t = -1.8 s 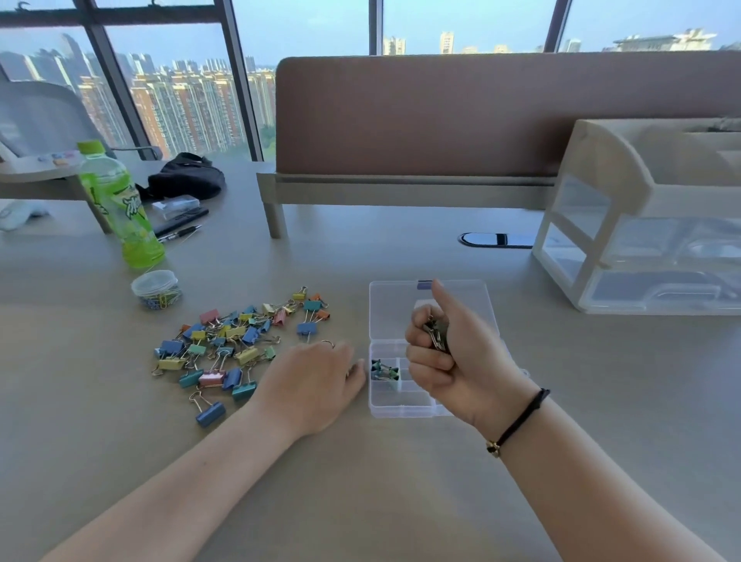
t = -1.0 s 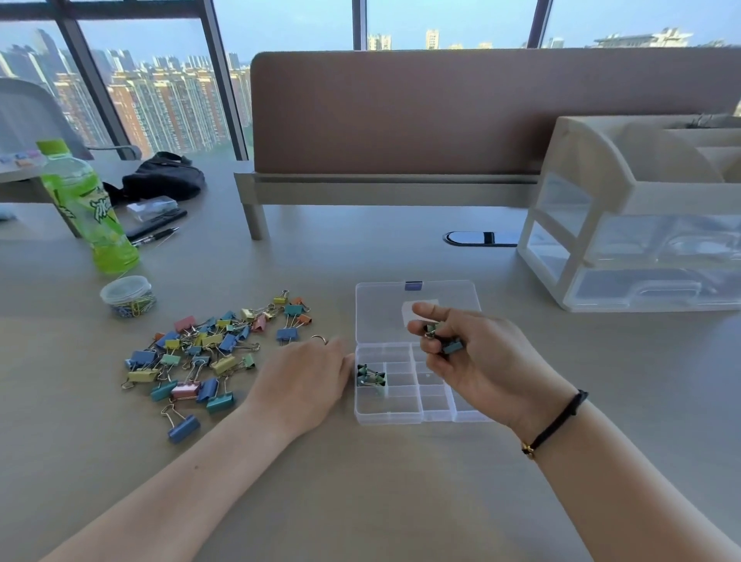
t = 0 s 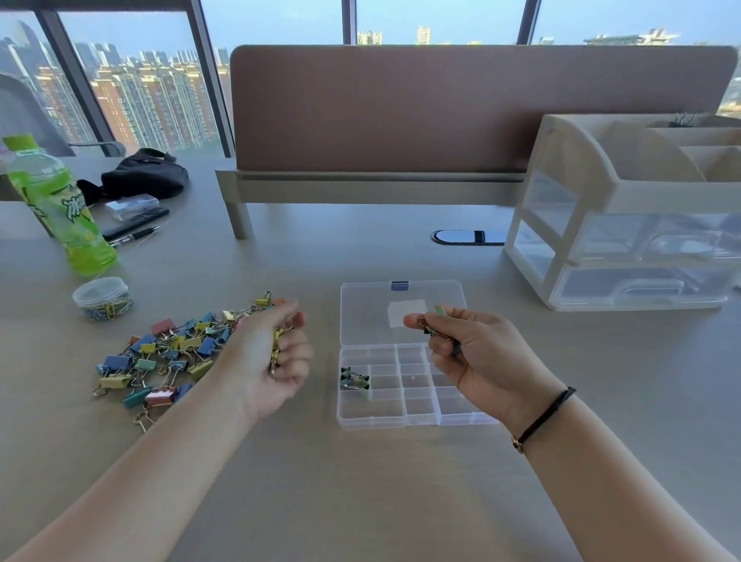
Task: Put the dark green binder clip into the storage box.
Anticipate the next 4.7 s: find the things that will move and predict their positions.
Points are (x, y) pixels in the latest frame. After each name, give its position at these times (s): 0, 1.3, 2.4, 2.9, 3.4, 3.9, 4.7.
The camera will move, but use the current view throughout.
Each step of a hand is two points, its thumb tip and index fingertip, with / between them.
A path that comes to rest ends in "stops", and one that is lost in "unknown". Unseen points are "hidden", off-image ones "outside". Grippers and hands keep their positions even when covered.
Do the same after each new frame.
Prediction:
light green binder clip: (439, 312) (408, 347) hidden (403, 368) (396, 369) (389, 372) (392, 374)
left hand: (303, 305)/(303, 323) (384, 347)/(381, 358) (402, 362)/(390, 350) (396, 364)/(387, 358) (394, 366)/(386, 359) (392, 345)/(390, 350) (392, 360)/(386, 367)
right hand: (425, 318)/(419, 317) (410, 346)/(405, 343) (404, 357)/(394, 347) (428, 367)/(438, 376) (432, 362)/(448, 354) (423, 376)/(441, 365) (422, 376)/(429, 381)

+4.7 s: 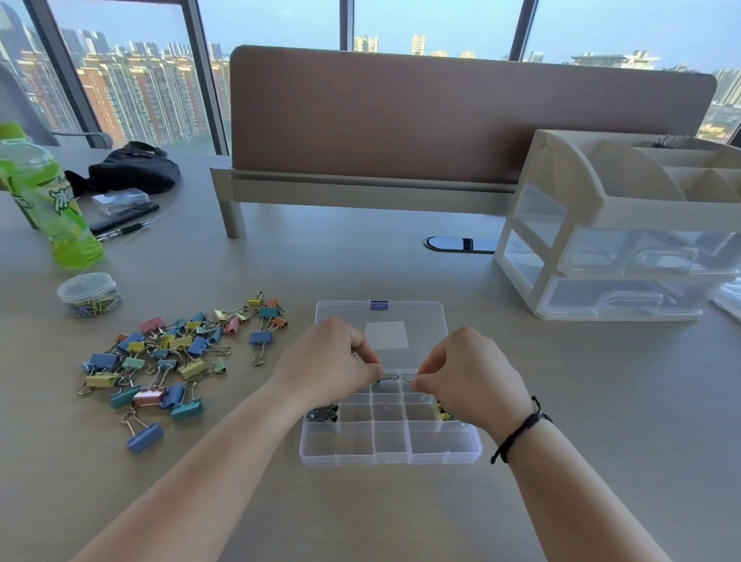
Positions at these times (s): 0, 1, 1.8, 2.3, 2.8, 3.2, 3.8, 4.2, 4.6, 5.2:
dark green binder clip: hidden hidden hidden hidden (438, 354) (427, 355) (380, 358) (389, 347) (380, 372) (387, 376)
left hand: (385, 364)/(378, 370) (389, 359)/(381, 359) (393, 371)/(381, 355) (386, 369)/(376, 363) (392, 362)/(380, 348) (387, 322)/(383, 308) (399, 367)/(415, 365) (391, 347)/(396, 348) (384, 373)/(383, 368) (382, 370)/(379, 376)
right hand: (414, 380)/(421, 385) (386, 356)/(396, 347) (387, 370)/(383, 358) (436, 359)/(395, 329) (433, 343)/(409, 314) (410, 331)/(406, 287) (386, 353)/(387, 292) (395, 356)/(389, 352) (388, 371)/(387, 375) (400, 366)/(386, 363)

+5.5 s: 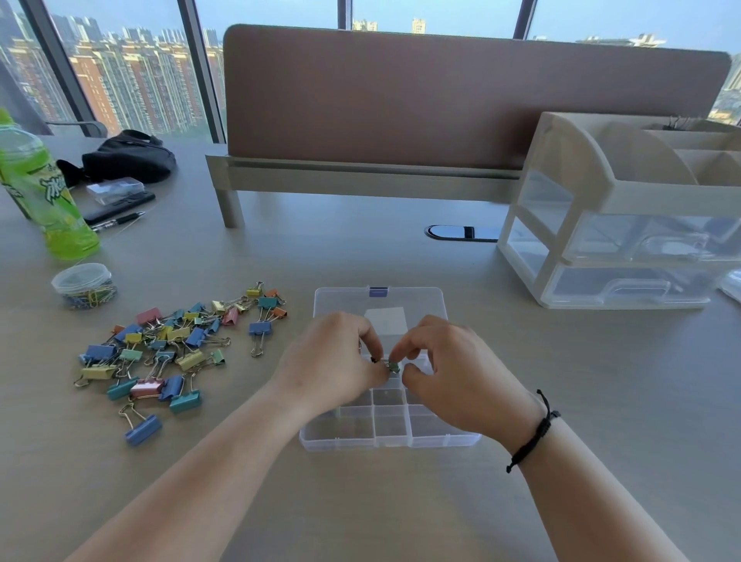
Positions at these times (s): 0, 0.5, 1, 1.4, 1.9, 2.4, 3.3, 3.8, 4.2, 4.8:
yellow binder clip: hidden hidden hidden (395, 364) (381, 371) (392, 373) stops
left hand: (390, 365)/(381, 357) (346, 314)/(358, 313) (381, 301)/(405, 264) (375, 330)/(391, 319) (379, 366)/(389, 364) (360, 319)/(372, 317) (325, 347)/(338, 329) (343, 341)/(352, 332) (353, 344)/(348, 335) (350, 339)/(366, 332)
right hand: (400, 361)/(386, 358) (403, 359)/(385, 361) (384, 329)/(385, 329) (400, 353)/(388, 352) (402, 367)/(376, 372) (414, 350)/(389, 346) (391, 364)/(384, 363) (388, 359)/(378, 354) (375, 367)/(378, 354) (369, 364)/(378, 354)

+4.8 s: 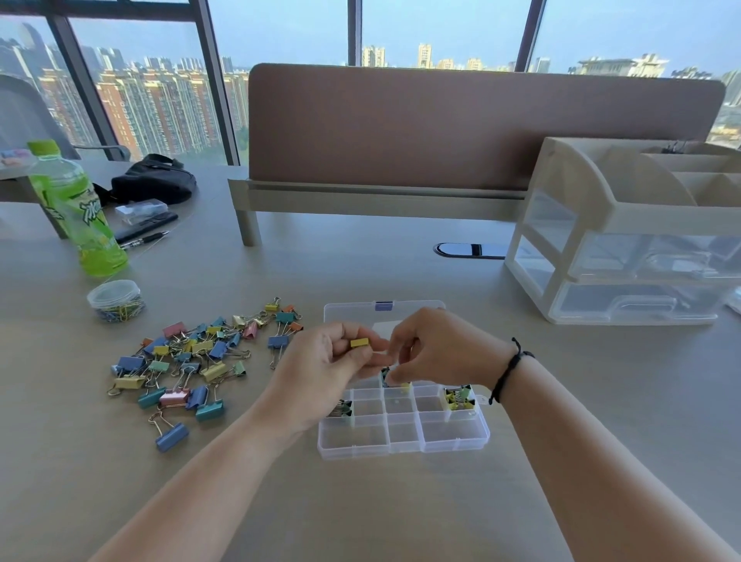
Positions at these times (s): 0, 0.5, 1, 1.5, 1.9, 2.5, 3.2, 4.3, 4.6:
yellow binder clip: (359, 343) (388, 357) (398, 373) (398, 379) stops
left hand: (365, 353)/(380, 346) (388, 363)/(395, 350) (391, 377)/(399, 371) (387, 381)/(398, 376) (387, 382)/(400, 377) (381, 372)/(393, 371) (383, 379)/(396, 376) (383, 387)/(393, 385) (385, 387)/(394, 389)
right hand: (384, 376)/(392, 366) (405, 361)/(397, 355) (419, 373)/(402, 370) (417, 368)/(401, 372) (420, 368)/(402, 373) (422, 370)/(403, 379) (420, 374)/(396, 383) (407, 375)/(402, 383) (410, 377)/(405, 389)

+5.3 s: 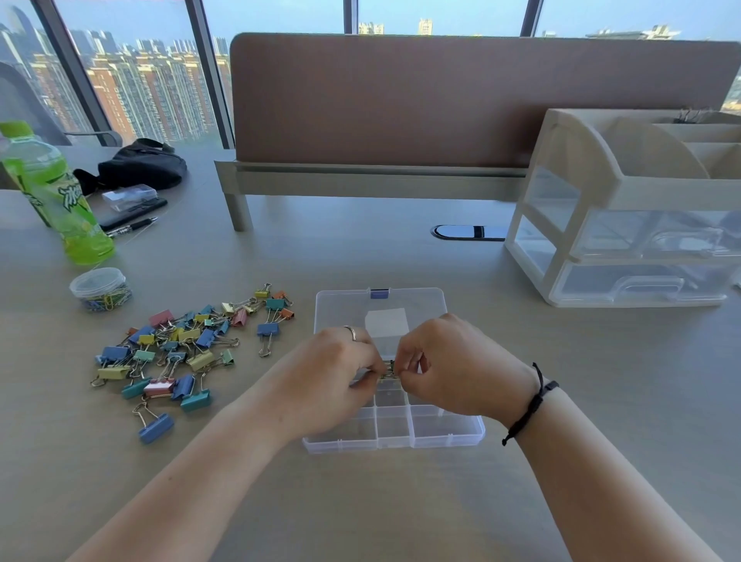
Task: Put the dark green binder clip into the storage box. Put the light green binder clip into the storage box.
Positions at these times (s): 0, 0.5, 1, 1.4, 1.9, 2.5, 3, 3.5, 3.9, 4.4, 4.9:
pile of colorful binder clips: (178, 349) (178, 349) (178, 349) (178, 349) (178, 349) (178, 349) (178, 349) (178, 349) (178, 349) (205, 353) (204, 367)
left hand: (373, 374)/(385, 377) (377, 380)/(388, 380) (390, 391)/(389, 381) (389, 380)/(390, 329) (373, 362)/(387, 346) (383, 364)/(390, 348) (385, 376)/(391, 344) (392, 375)/(397, 365) (291, 336)/(299, 322) (153, 337)/(173, 304) (177, 349)/(193, 313)
right hand: (407, 370)/(395, 379) (402, 373)/(403, 380) (413, 356)/(399, 356) (393, 368)/(390, 359) (397, 361)/(392, 362) (395, 367)/(391, 364) (393, 364)/(392, 364) (392, 376)/(396, 371) (361, 338)/(380, 346) (237, 314)/(215, 287) (216, 329)/(189, 318)

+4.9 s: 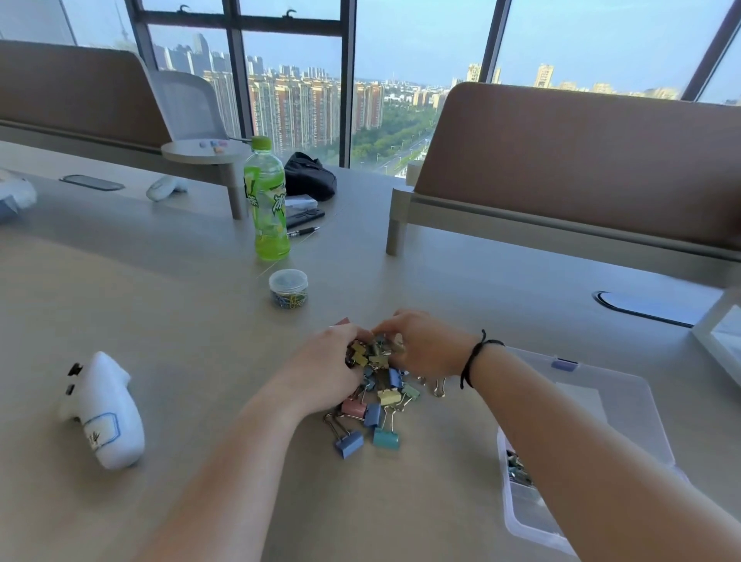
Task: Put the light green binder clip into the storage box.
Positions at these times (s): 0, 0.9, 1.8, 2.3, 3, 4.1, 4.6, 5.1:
handful of small binder clips: hidden (362, 350) (364, 314) (327, 332) (347, 331) (568, 430) (570, 440) (576, 445)
small blue-green binder clip: hidden hidden hidden hidden (403, 338) (604, 469) (615, 497) (617, 495)
left hand: (361, 366)/(377, 333) (361, 355)/(375, 343) (352, 314)/(367, 313) (330, 312)/(339, 312) (356, 305)/(368, 318) (606, 437)/(601, 443) (610, 454)/(606, 445) (617, 460)/(610, 438)
right hand: (392, 353)/(365, 335) (387, 369)/(369, 341) (362, 320)/(370, 317) (371, 347)/(373, 328) (403, 344)/(407, 336) (616, 482)/(598, 482) (623, 503)/(605, 498) (624, 539)/(602, 514)

